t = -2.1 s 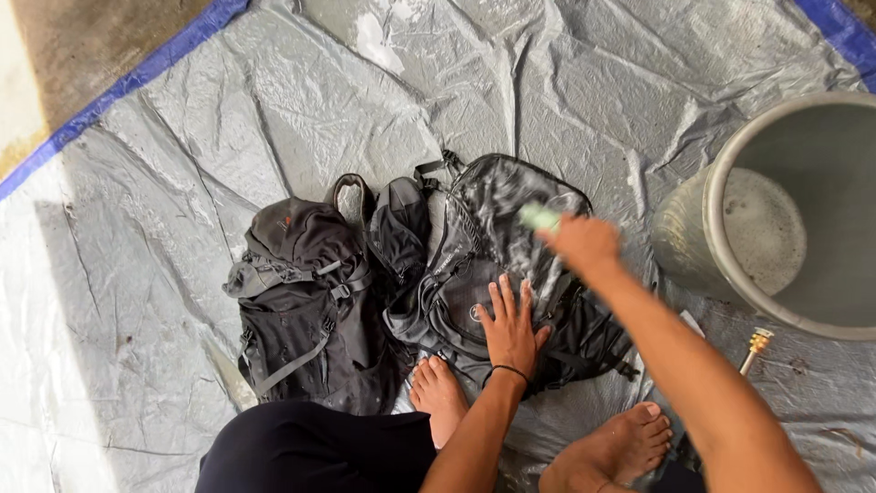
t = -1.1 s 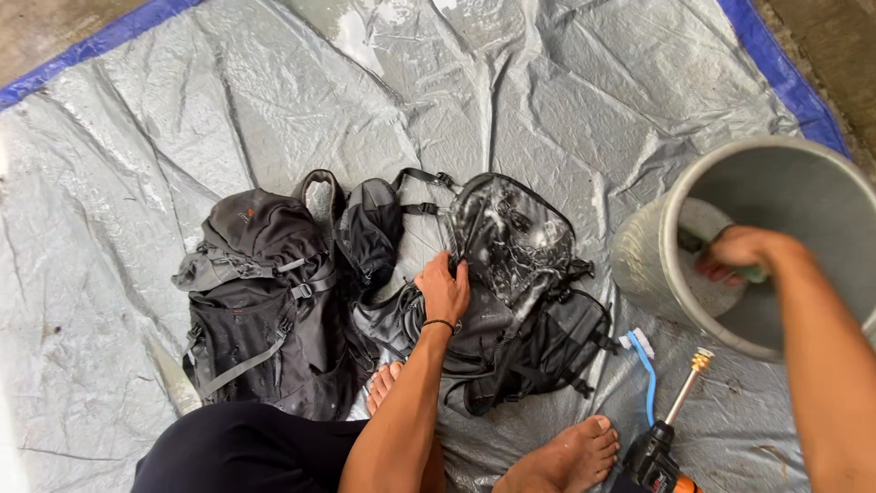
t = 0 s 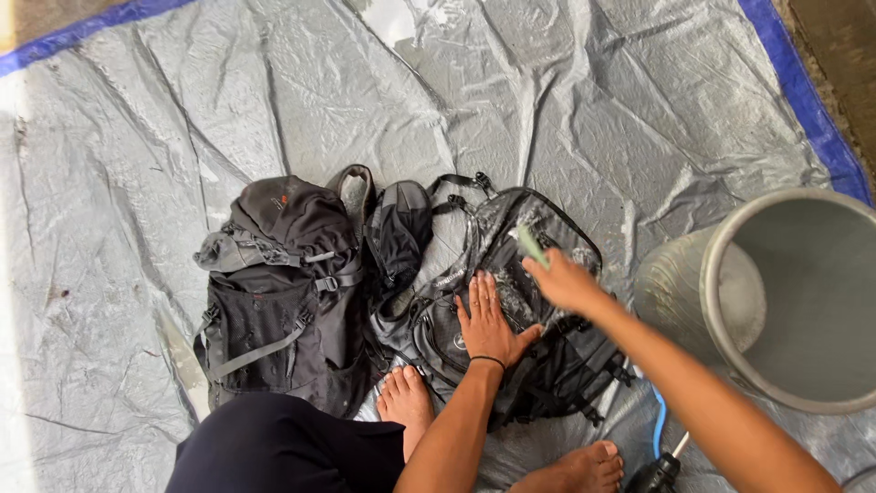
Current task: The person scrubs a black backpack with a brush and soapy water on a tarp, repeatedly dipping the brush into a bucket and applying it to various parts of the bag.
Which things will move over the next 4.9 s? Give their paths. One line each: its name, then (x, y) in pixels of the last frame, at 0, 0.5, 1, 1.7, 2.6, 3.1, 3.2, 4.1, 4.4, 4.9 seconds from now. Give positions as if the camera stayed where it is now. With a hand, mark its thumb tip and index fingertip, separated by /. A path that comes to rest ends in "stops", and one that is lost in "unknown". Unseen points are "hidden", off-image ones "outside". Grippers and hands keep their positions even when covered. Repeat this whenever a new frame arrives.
green scrub brush: (534, 251) (489, 254) (524, 216) (541, 217) (531, 322) (607, 285) (567, 301) (553, 262) (521, 245) (546, 225)
left hand: (543, 334)/(491, 284) (539, 338)/(494, 294) (542, 340)/(496, 296) (546, 344)/(494, 297) (536, 347)/(496, 294) (538, 334)/(516, 292) (537, 333)/(512, 289) (525, 340)/(496, 304) (528, 342)/(499, 308) (528, 347)/(500, 309)
right hand: (519, 267)/(536, 272) (491, 271)/(512, 264) (514, 233)/(540, 236) (532, 232)/(553, 238) (529, 343)/(554, 340) (595, 294)/(617, 315) (558, 323)/(580, 333) (547, 280)/(570, 297) (516, 262)/(539, 273) (532, 236)/(554, 256)

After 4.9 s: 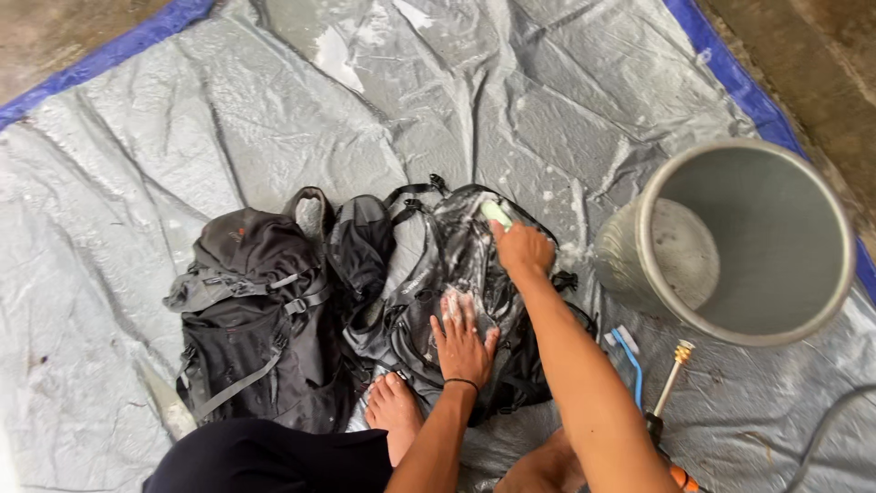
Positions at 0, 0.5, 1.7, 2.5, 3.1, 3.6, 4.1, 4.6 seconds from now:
green scrub brush: (498, 216) (495, 189) (545, 245) (524, 319) (531, 307) (537, 298) (507, 317) hidden
left hand: (500, 336)/(468, 304) (503, 337)/(471, 307) (505, 333)/(471, 307) (505, 285)/(497, 292) (518, 310)/(504, 311) (519, 291)/(519, 263) (522, 265)/(518, 269) (532, 298)/(525, 285)
right hand: (486, 229)/(513, 245) (480, 197)/(510, 213) (538, 262)/(568, 274) (525, 337)/(539, 326) (531, 297)/(529, 302) (528, 308)/(546, 313) (497, 325)/(503, 350) (528, 287)/(535, 293)

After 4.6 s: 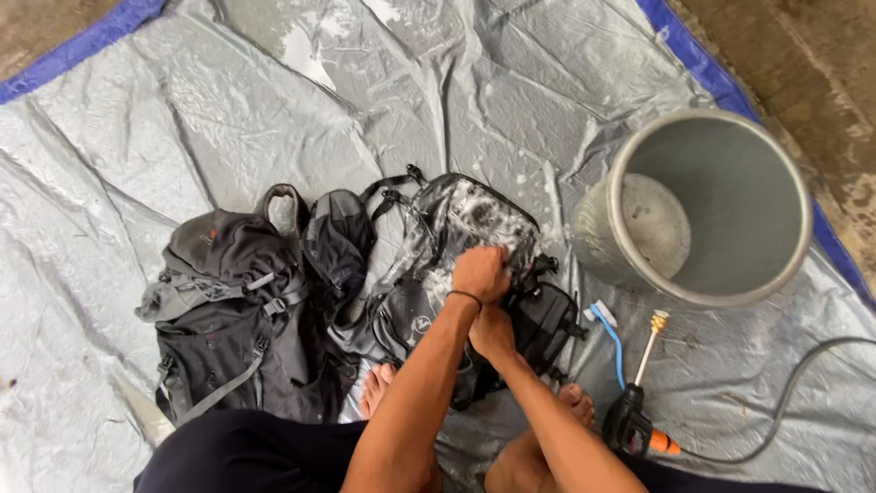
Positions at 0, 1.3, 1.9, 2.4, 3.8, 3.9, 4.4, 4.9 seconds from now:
green scrub brush: hidden hidden (480, 321) (481, 337) (442, 254) (430, 289) (460, 244) (631, 162)
left hand: (509, 284)/(502, 272) (453, 274)/(438, 252) (466, 293)/(448, 260) (467, 302)/(447, 268) (502, 316)/(480, 279) (499, 312)/(478, 275) (498, 311)/(477, 273) (441, 256)/(423, 258)
right hand: (505, 273)/(513, 279) (484, 270)/(494, 269) (467, 321)/(486, 332) (474, 356)/(498, 368) (447, 272)/(469, 263) (432, 305)/(460, 285) (453, 262)/(487, 258) (619, 189)/(598, 199)

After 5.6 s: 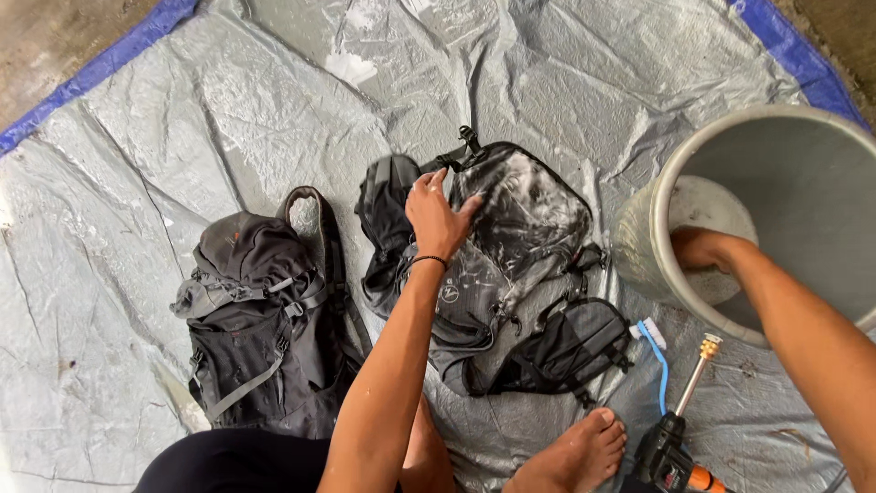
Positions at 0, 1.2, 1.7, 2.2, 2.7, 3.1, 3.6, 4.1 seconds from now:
green scrub brush: hidden (505, 264) (459, 269) (452, 321) (483, 264) (505, 286) (508, 341) (540, 265)
left hand: (479, 199)/(443, 173) (484, 333)/(423, 284) (472, 342)/(421, 311) (398, 375)/(399, 377) (520, 375)/(448, 338) stops
right hand: (670, 272)/(667, 276) (504, 278)/(530, 299) (471, 288)/(491, 288) (454, 333)/(470, 313) (480, 274)/(508, 275) (504, 328)/(527, 322) (522, 348)/(543, 352) (537, 273)/(559, 297)

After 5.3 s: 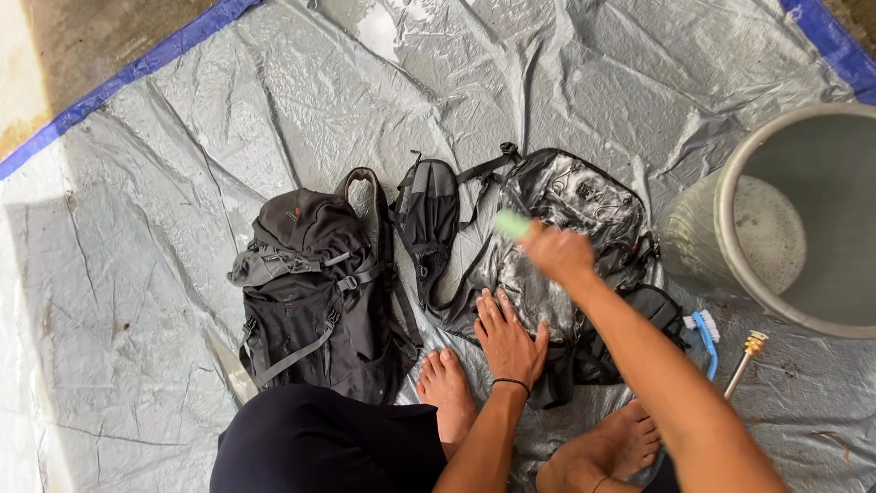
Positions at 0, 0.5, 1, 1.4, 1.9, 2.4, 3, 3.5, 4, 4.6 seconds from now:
green scrub brush: (515, 226) (521, 231) (496, 259) (569, 186) (779, 248) (795, 256) (493, 269) (484, 290) (489, 263) (511, 232)
left hand: (546, 331)/(501, 299) (573, 340)/(517, 306) (549, 333)/(491, 289) (542, 319)/(508, 291) (563, 294)/(524, 252) (541, 314)/(497, 285) (533, 334)/(498, 296) stops
right hand: (519, 248)/(535, 225) (513, 250)/(542, 251) (494, 282)/(520, 276) (560, 218)/(594, 209) (786, 275)/(804, 277) (798, 259)/(767, 249) (516, 288)/(523, 283) (493, 309)/(513, 297) (502, 255)/(529, 250) (508, 257)/(532, 255)

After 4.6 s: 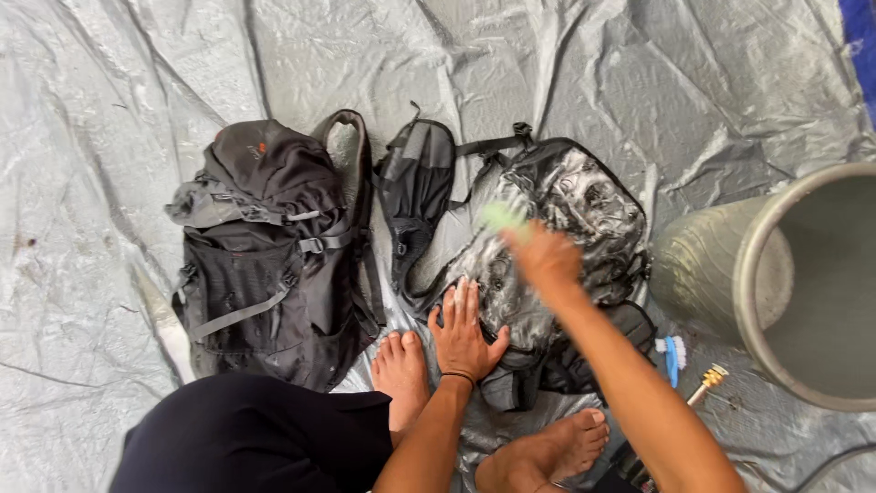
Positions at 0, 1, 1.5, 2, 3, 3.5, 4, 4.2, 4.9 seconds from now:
green scrub brush: (506, 220) (484, 252) (539, 212) (562, 269) (481, 285) (487, 265) (509, 249) (581, 217) hidden
soapy black backpack: (550, 260) (554, 265) (545, 267) (544, 271) (555, 277) stops
left hand: (506, 334)/(476, 290) (505, 336)/(476, 291) (502, 336)/(472, 290) (451, 308)/(405, 312) (456, 248)/(464, 236) (459, 249)/(497, 246) (464, 260)/(502, 255) (454, 256)/(493, 250) (491, 275)/(495, 267)
right hand: (498, 248)/(522, 249) (486, 269)/(517, 260) (533, 225)/(563, 238) (548, 293)/(581, 301) (485, 308)/(503, 325) (483, 289)/(514, 305) (508, 270)/(539, 287) (560, 250)/(603, 261) (771, 334)/(761, 336)

